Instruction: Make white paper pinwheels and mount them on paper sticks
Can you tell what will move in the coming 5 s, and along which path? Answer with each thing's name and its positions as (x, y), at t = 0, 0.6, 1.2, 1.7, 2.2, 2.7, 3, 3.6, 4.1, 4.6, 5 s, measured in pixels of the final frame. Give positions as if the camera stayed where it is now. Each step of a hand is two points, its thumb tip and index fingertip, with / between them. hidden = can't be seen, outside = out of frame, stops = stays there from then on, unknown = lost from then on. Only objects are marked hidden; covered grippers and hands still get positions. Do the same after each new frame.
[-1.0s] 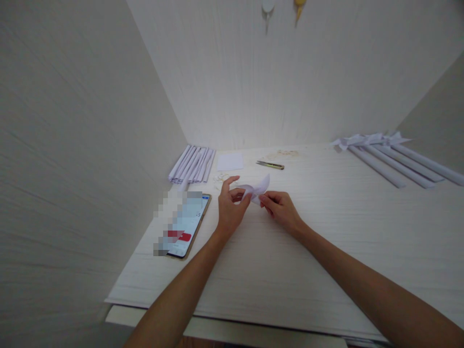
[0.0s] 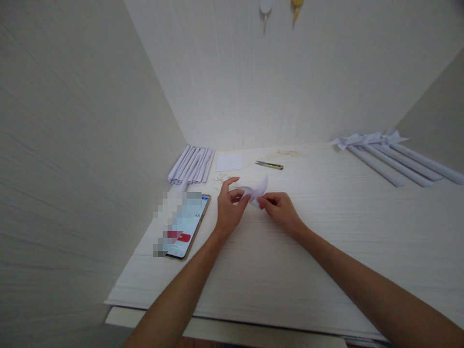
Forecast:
left hand: (251, 196)/(239, 180) (252, 197)/(241, 180) (250, 195)/(247, 189) (250, 193)/(249, 194) (252, 196)/(249, 193) (246, 190)/(249, 193) (246, 191)/(248, 188) (245, 192)/(246, 188) (247, 192)/(248, 190) (251, 195)/(252, 189) (252, 196)/(251, 187)

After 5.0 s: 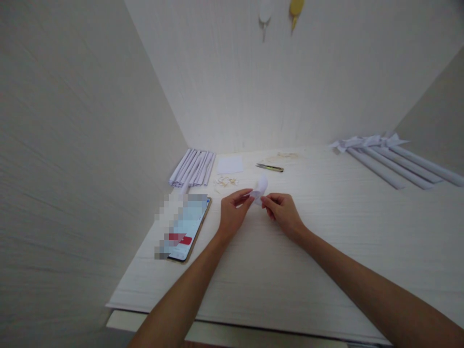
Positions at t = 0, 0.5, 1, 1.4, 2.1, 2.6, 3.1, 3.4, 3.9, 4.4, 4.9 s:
left hand: (254, 198)/(253, 189) (255, 198)/(253, 191) (255, 197)/(255, 190) (255, 198)/(255, 190) (256, 199)/(255, 191) (259, 202)/(259, 193) (257, 203)/(262, 193) (257, 202)/(257, 188) stops

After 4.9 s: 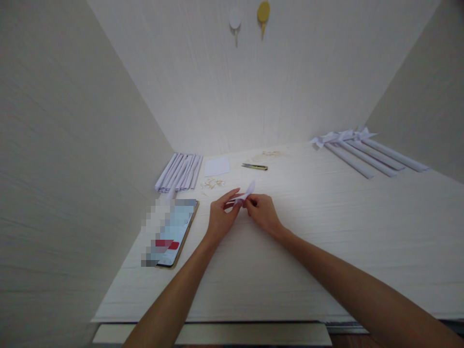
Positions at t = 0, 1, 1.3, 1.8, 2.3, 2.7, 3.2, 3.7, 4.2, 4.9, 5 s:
white paper pinwheel: (245, 195) (236, 193) (237, 194) (238, 198) (239, 200) (240, 201) (240, 200) (241, 202) (238, 199) stops
left hand: (243, 203)/(240, 188) (234, 198)/(231, 186) (235, 201)/(233, 186) (236, 205)/(233, 188) (238, 208)/(235, 189) (239, 209)/(236, 190) (234, 200)/(236, 189) (239, 207)/(239, 191) (235, 201)/(236, 191) stops
right hand: (245, 200)/(244, 210) (237, 202)/(240, 193) (238, 202)/(234, 196) (239, 202)/(235, 199) (239, 203)/(239, 200) (240, 203)/(239, 200) (242, 201)/(240, 197) (242, 205)/(238, 199) (241, 200)/(237, 198) (243, 197)/(241, 194) (243, 197)/(241, 194)

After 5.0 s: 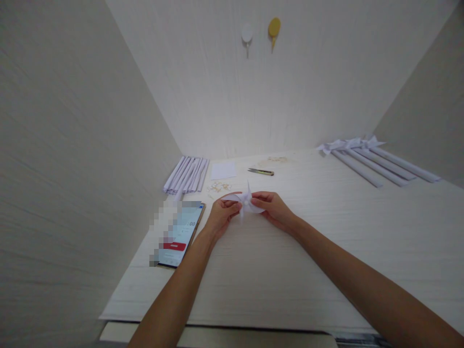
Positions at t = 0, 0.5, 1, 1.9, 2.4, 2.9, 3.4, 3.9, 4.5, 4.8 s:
left hand: (243, 205)/(242, 194) (244, 204)/(237, 190) (247, 204)/(233, 187) (243, 204)/(235, 191) (244, 203)/(235, 189) (247, 206)/(239, 192) (247, 207)/(239, 193) (241, 202)/(233, 187) stops

